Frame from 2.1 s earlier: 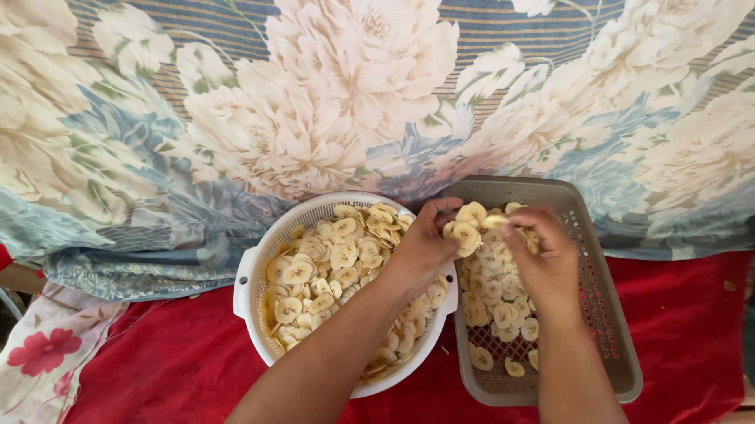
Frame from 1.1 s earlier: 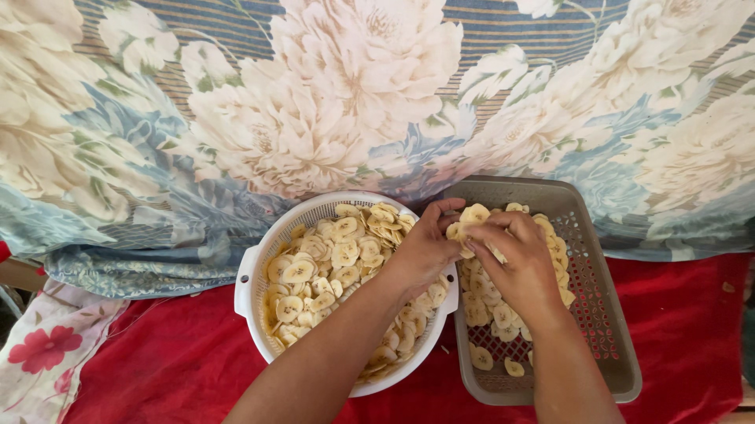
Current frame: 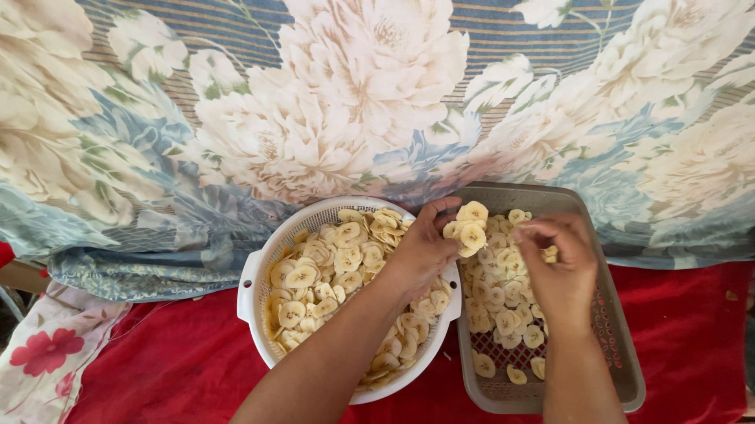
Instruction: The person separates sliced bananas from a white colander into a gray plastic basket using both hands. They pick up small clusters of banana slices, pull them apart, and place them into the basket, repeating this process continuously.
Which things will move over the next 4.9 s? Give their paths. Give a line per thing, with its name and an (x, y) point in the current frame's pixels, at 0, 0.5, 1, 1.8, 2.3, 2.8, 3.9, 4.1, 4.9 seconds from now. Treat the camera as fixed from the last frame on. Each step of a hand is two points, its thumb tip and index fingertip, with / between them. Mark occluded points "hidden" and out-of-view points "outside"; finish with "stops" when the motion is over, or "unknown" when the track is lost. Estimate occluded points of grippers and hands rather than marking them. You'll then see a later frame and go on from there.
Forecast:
left hand: (464, 249)/(459, 203) (469, 239)/(459, 207) (463, 238)/(458, 207) (456, 224)/(456, 203) (471, 242)/(476, 218) (456, 238)/(458, 198) (466, 252)/(471, 207) (463, 241)/(469, 201) (471, 243)/(486, 213)
right hand: (514, 234)/(520, 226) (489, 239)/(488, 224) (532, 230)/(532, 220) (539, 221)/(535, 225) (488, 237)/(492, 220) (508, 233)/(514, 223) (481, 251)/(487, 231) (495, 242)/(499, 235) (485, 237)/(495, 217)

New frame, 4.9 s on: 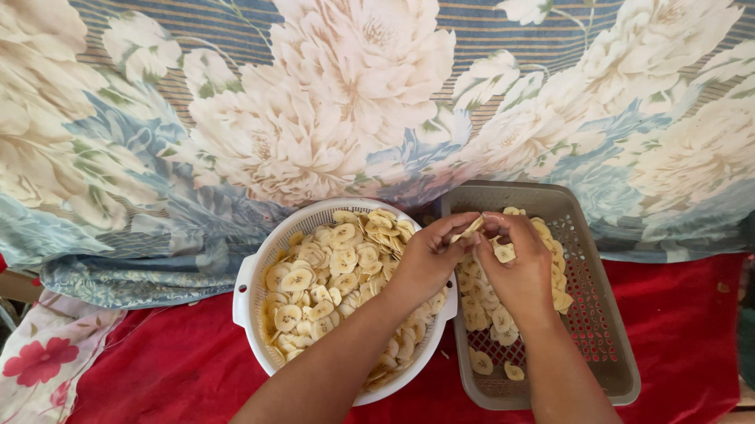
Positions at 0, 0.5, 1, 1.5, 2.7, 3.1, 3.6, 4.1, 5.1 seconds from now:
left hand: (464, 243)/(478, 213) (463, 241)/(474, 217) (460, 262)/(476, 207) (461, 250)/(476, 214) (457, 230)/(467, 212) (461, 241)/(469, 230) (463, 244)/(466, 226) (458, 240)/(469, 221) (464, 239)/(466, 231)
right hand: (478, 236)/(487, 216) (516, 233)/(507, 216) (474, 250)/(473, 222) (505, 238)/(509, 224) (497, 234)/(496, 222) (481, 243)/(483, 222) (520, 230)/(519, 220) (482, 249)/(475, 226) (486, 240)/(483, 228)

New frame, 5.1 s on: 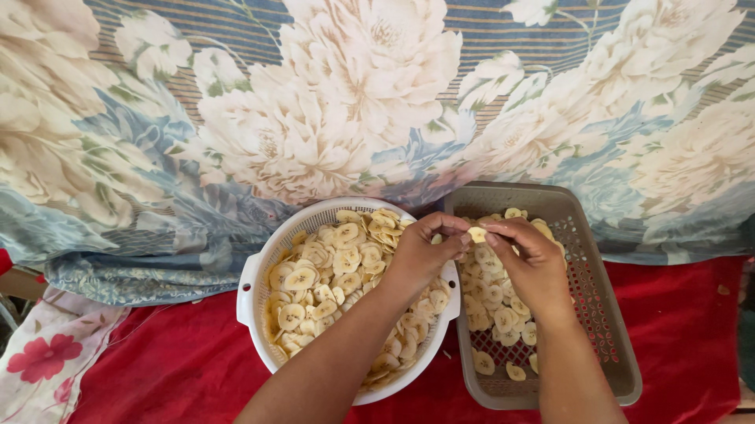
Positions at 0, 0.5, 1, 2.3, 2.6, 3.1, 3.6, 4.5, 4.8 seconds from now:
thick stack of banana slices: hidden hidden hidden (428, 211) (455, 223) (447, 223) (461, 266) (439, 209) (440, 209)
left hand: (467, 238)/(469, 230) (463, 233)/(471, 227) (377, 244)/(402, 237) (421, 221)/(422, 203) (450, 229)/(458, 217) (438, 230)/(449, 214) (450, 275)/(463, 265) (448, 222)/(435, 199) (454, 227)/(439, 201)
right hand: (489, 239)/(487, 227) (502, 238)/(500, 227) (553, 228)/(557, 227) (471, 253)/(471, 229) (473, 246)/(469, 230) (528, 222)/(525, 223) (485, 248)/(473, 232) (468, 242)/(475, 225) (465, 243)/(472, 225)

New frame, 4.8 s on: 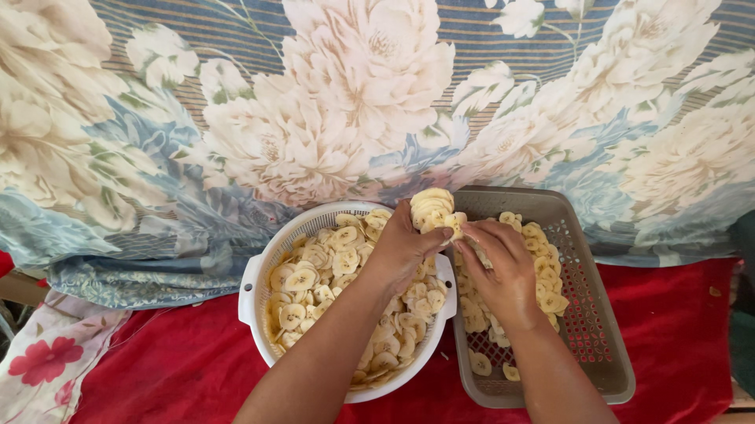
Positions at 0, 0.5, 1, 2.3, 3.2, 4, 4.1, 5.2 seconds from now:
thick stack of banana slices: (435, 212) (424, 200) (438, 210) (443, 216) (446, 220) (434, 210) (436, 210) (452, 211)
left hand: (449, 229)/(435, 205) (435, 214)/(421, 191) (437, 214)/(440, 200) (452, 235)/(449, 207) (450, 238)/(447, 211) (447, 228)/(441, 201) (449, 227)/(441, 202) (445, 220)/(454, 208)
right hand: (459, 244)/(466, 227) (455, 262)/(452, 249) (527, 221)/(521, 212) (471, 238)/(478, 219) (468, 241)/(471, 224) (544, 218)/(547, 206) (504, 232)/(503, 219) (460, 238)/(460, 223)

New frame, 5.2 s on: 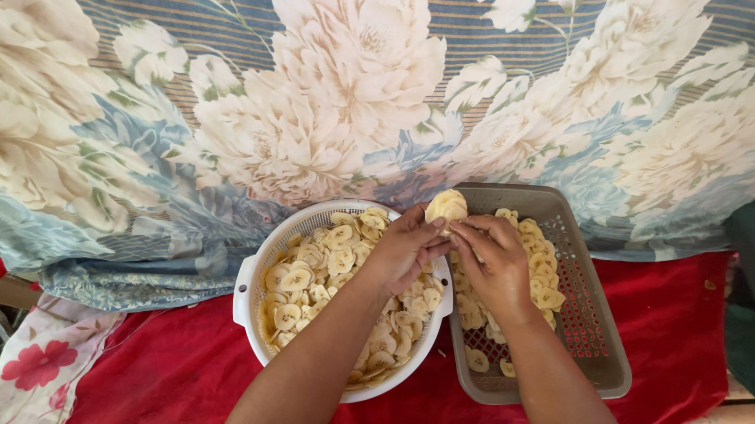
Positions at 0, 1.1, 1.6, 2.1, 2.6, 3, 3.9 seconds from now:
thick stack of banana slices: (446, 210) (444, 212) (445, 215) (457, 222) (464, 228) (450, 218) (464, 223)
left hand: (440, 219)/(448, 207) (439, 223)/(446, 209) (442, 224)/(447, 208) (455, 245)/(457, 211) (451, 253)/(464, 216) (453, 237)/(453, 211) (457, 245)/(461, 213)
right hand: (454, 237)/(454, 222) (453, 237)/(457, 218) (510, 221)/(507, 208) (454, 237)/(472, 221) (476, 233)/(482, 220) (510, 228)/(511, 215) (476, 238)/(480, 219)

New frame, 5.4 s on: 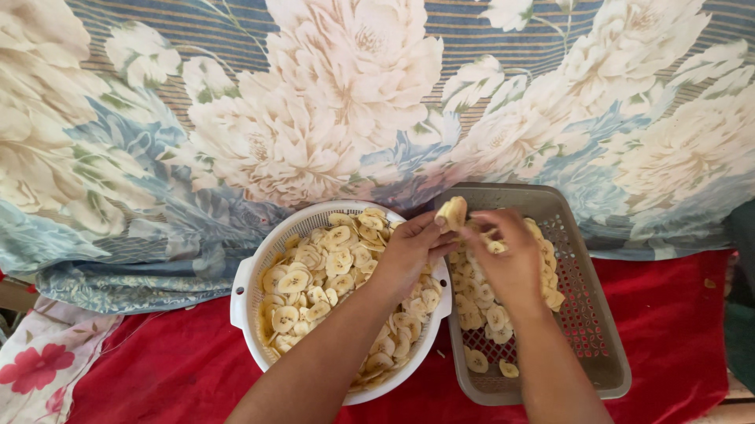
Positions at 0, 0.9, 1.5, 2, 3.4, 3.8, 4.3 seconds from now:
thick stack of banana slices: (452, 214) (437, 210) (462, 222) (452, 223) (526, 230) hidden hidden
left hand: (441, 221)/(457, 214) (427, 214)/(437, 209) (446, 244)/(454, 220) (440, 223)/(448, 219) (383, 234)/(398, 223) (374, 244)/(378, 239) (433, 216)/(437, 207)
right hand: (463, 232)/(472, 216) (525, 206)/(529, 200) (478, 230)/(483, 208) (474, 234)/(475, 213) (546, 208)/(543, 200) (529, 214)/(527, 205) (463, 240)/(470, 215)

